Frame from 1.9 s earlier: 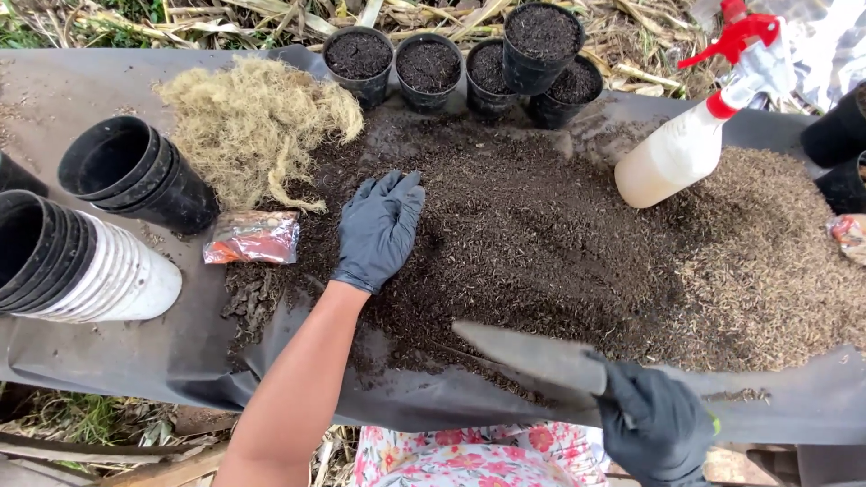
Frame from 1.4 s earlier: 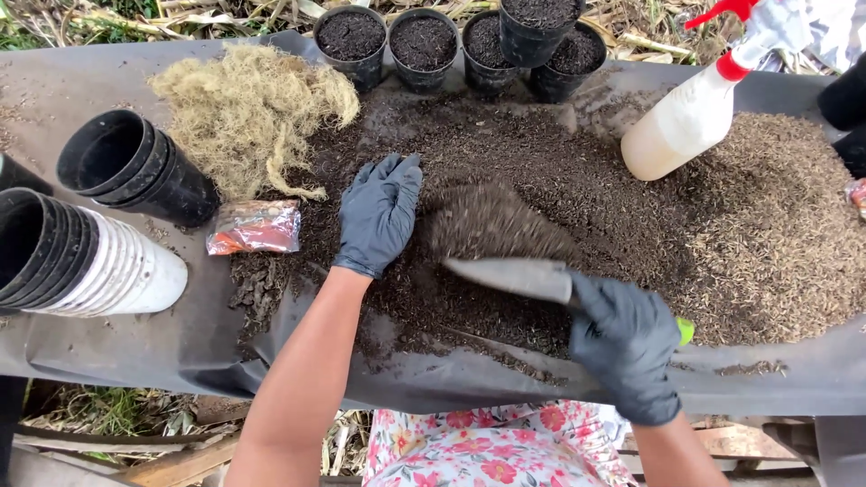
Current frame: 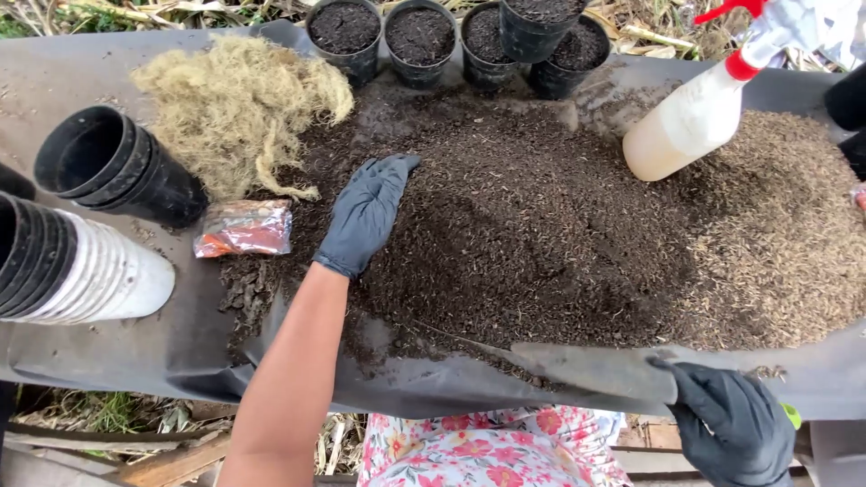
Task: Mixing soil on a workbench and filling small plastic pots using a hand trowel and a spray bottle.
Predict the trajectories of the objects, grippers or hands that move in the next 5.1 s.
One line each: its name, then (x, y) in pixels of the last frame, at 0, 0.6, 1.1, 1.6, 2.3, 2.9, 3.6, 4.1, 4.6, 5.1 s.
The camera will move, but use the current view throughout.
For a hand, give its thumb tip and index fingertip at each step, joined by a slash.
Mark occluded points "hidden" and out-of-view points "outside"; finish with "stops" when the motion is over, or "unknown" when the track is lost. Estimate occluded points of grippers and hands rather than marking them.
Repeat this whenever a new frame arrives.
metal hand trowel with green-tipped handle: (636, 381) (578, 275) (546, 349) (537, 237) (573, 231) (672, 245) (568, 137) (542, 130) (582, 209) (693, 229)
left hand: (401, 175)/(411, 156) (406, 169)/(419, 155) (406, 170)/(418, 153) (412, 161)/(423, 150) (445, 216)/(444, 181) (394, 174)/(389, 139) (389, 165)/(367, 141) (391, 157)/(406, 127) (422, 182)/(431, 152) (429, 195)/(429, 153)
right hand: (688, 378)/(662, 358) (610, 272)/(607, 260) (588, 366)/(574, 328) (569, 269)/(566, 249) (597, 268)/(605, 238) (667, 268)/(681, 290) (590, 165)/(600, 159) (573, 164)/(574, 125) (641, 201)/(595, 181) (742, 236)/(720, 217)

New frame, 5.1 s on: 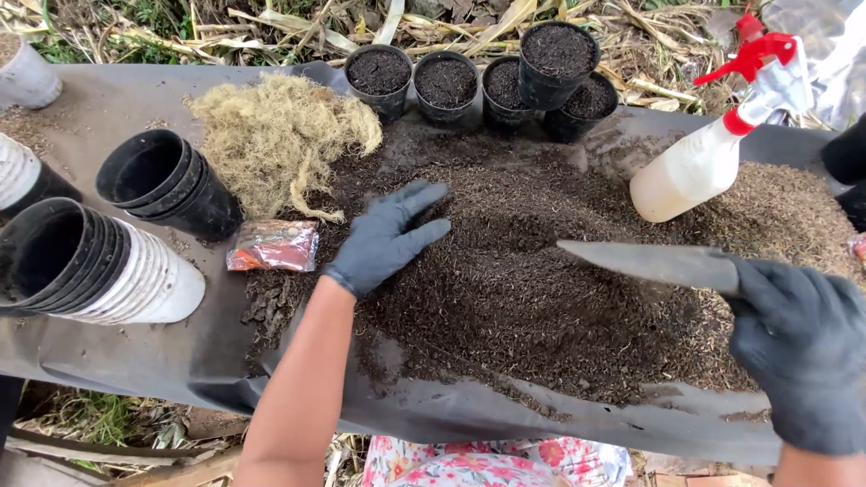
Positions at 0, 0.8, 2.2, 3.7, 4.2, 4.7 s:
metal hand trowel with green-tipped handle: (697, 268) (566, 164) (639, 281) (545, 374) (510, 362) (565, 293)
left hand: (450, 224)/(450, 186) (401, 194)/(407, 154) (451, 220)/(458, 190) (425, 216)/(443, 195) (366, 185)/(408, 170) (402, 187)/(413, 177)
right hand: (743, 277)/(722, 258) (592, 181)/(596, 175) (654, 297)/(668, 277) (572, 397)/(566, 365) (527, 384)/(536, 365) (578, 324)/(596, 319)

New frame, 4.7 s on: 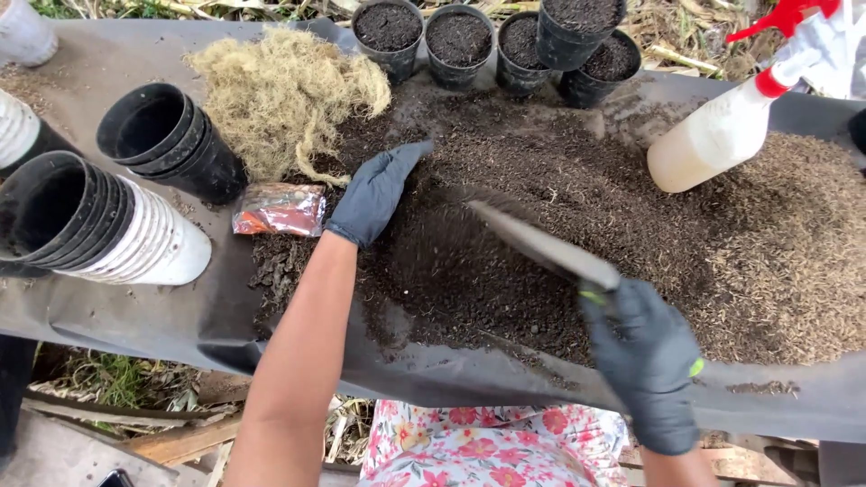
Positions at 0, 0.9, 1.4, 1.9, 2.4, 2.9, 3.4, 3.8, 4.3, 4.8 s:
metal hand trowel with green-tipped handle: (575, 264) (675, 245) (649, 158) (591, 159) (574, 177) (636, 216) (646, 300) (538, 274) (473, 309) (627, 332)
left hand: (411, 150)/(422, 142) (437, 190)/(414, 206) (442, 138)/(437, 121) (438, 122)/(457, 114) (447, 149)/(463, 140) (457, 179)/(472, 157) (446, 167)/(445, 185) (416, 162)/(434, 139) (421, 156)/(440, 158) (424, 166)/(436, 153)
right hand: (587, 295)/(606, 290) (664, 257)/(673, 285) (671, 184)/(685, 197) (603, 190)/(598, 179) (628, 172)/(631, 165) (690, 224)/(643, 192) (677, 317)/(671, 317) (589, 291)/(573, 263) (495, 324)/(503, 299) (657, 345)/(658, 322)

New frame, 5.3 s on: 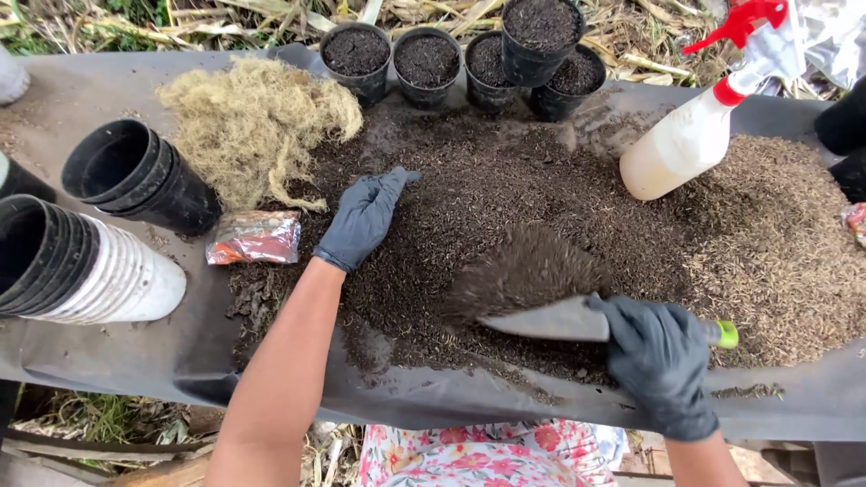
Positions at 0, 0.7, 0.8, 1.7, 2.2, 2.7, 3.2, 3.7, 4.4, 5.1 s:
metal hand trowel with green-tipped handle: (582, 319) (549, 148) (544, 164) (545, 225) (653, 214) (603, 202) (540, 139) (529, 165) (623, 311) (625, 238)
left hand: (400, 180)/(416, 170) (436, 144)/(439, 132) (418, 148)/(433, 141) (426, 183)/(436, 164) (432, 222)/(407, 153) (447, 231)/(426, 178) (396, 177)/(396, 148) (379, 171)/(384, 140) (408, 187)/(412, 160) (413, 194)/(415, 152)
right hand: (615, 310)/(604, 299) (563, 177)/(577, 172) (558, 188)/(562, 180) (604, 222)/(559, 193) (692, 225)/(681, 207) (618, 221)/(619, 240) (567, 171)/(578, 158) (561, 177)/(547, 159) (656, 312)/(648, 308) (641, 257)/(642, 257)

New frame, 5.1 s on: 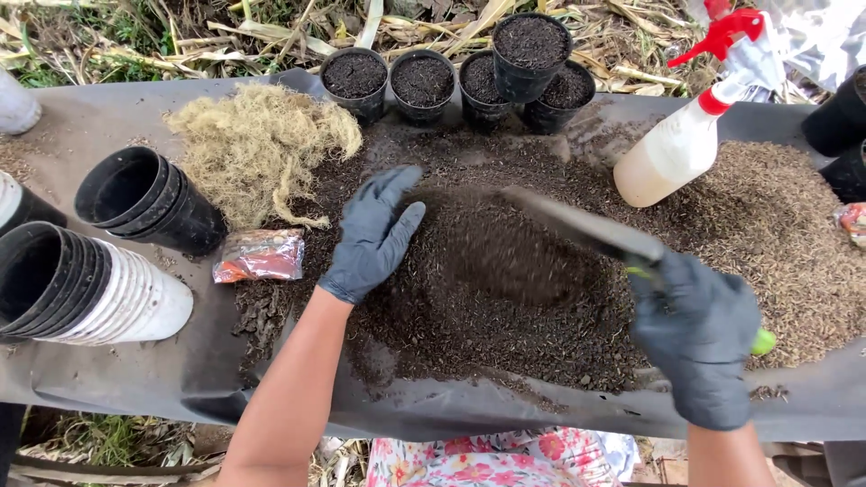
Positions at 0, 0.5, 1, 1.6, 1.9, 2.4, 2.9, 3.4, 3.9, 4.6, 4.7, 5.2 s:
metal hand trowel with green-tipped handle: (625, 245) (684, 268) (609, 234) (644, 328) (565, 365) (668, 321) (668, 359) (584, 283) (742, 312) (596, 222) (604, 221) (618, 237)
left hand: (417, 208)/(418, 168) (411, 211)/(373, 178) (421, 219)/(392, 188) (403, 203)/(410, 192) (394, 198)/(406, 179) (397, 203)/(407, 181) (395, 201)/(405, 182) (396, 197)/(407, 180) (397, 201)/(408, 183) (396, 204)/(402, 184) (394, 204)/(401, 183) (375, 257)/(344, 215)
right hand: (642, 263)/(643, 262) (693, 281)/(699, 327) (612, 258)/(615, 243) (671, 337)/(677, 317) (605, 367)/(579, 341) (700, 331)/(696, 307) (726, 353)/(684, 334) (633, 266)/(608, 252) (740, 333)/(768, 356) (598, 266)/(626, 242) (609, 250)/(636, 232) (624, 253)/(646, 256)

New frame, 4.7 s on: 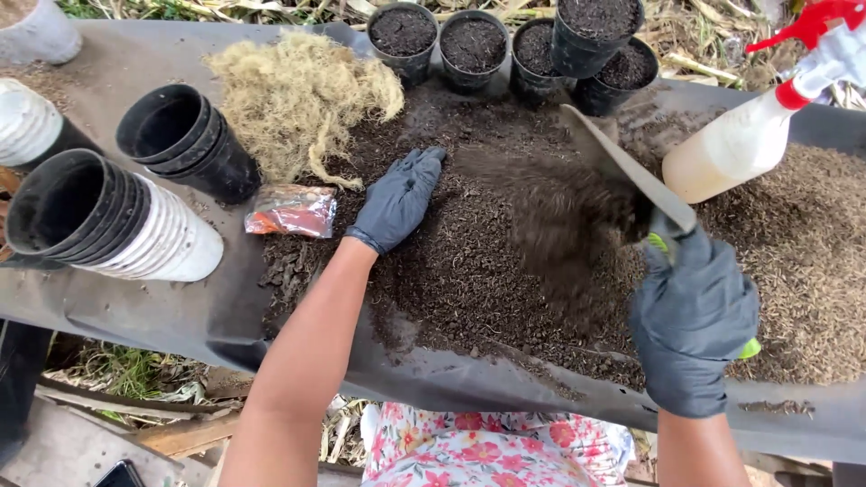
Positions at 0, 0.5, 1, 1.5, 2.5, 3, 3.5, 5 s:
metal hand trowel with green-tipped handle: (656, 210) (662, 230) (655, 229) (662, 228) (644, 242) (655, 233) (637, 143) (605, 172)
left hand: (432, 171)/(439, 150) (413, 221)/(383, 176) (464, 170)/(456, 154) (582, 180)/(578, 156) (485, 167)/(462, 172) (490, 231)/(493, 172) (459, 154)/(452, 120) (412, 130)/(435, 137)
right hand: (657, 241)/(689, 225) (666, 248)/(688, 253) (661, 251)/(685, 244) (669, 252)/(691, 247) (668, 256)/(686, 264) (691, 234)/(681, 218) (664, 180)/(672, 169) (623, 195)/(621, 194)

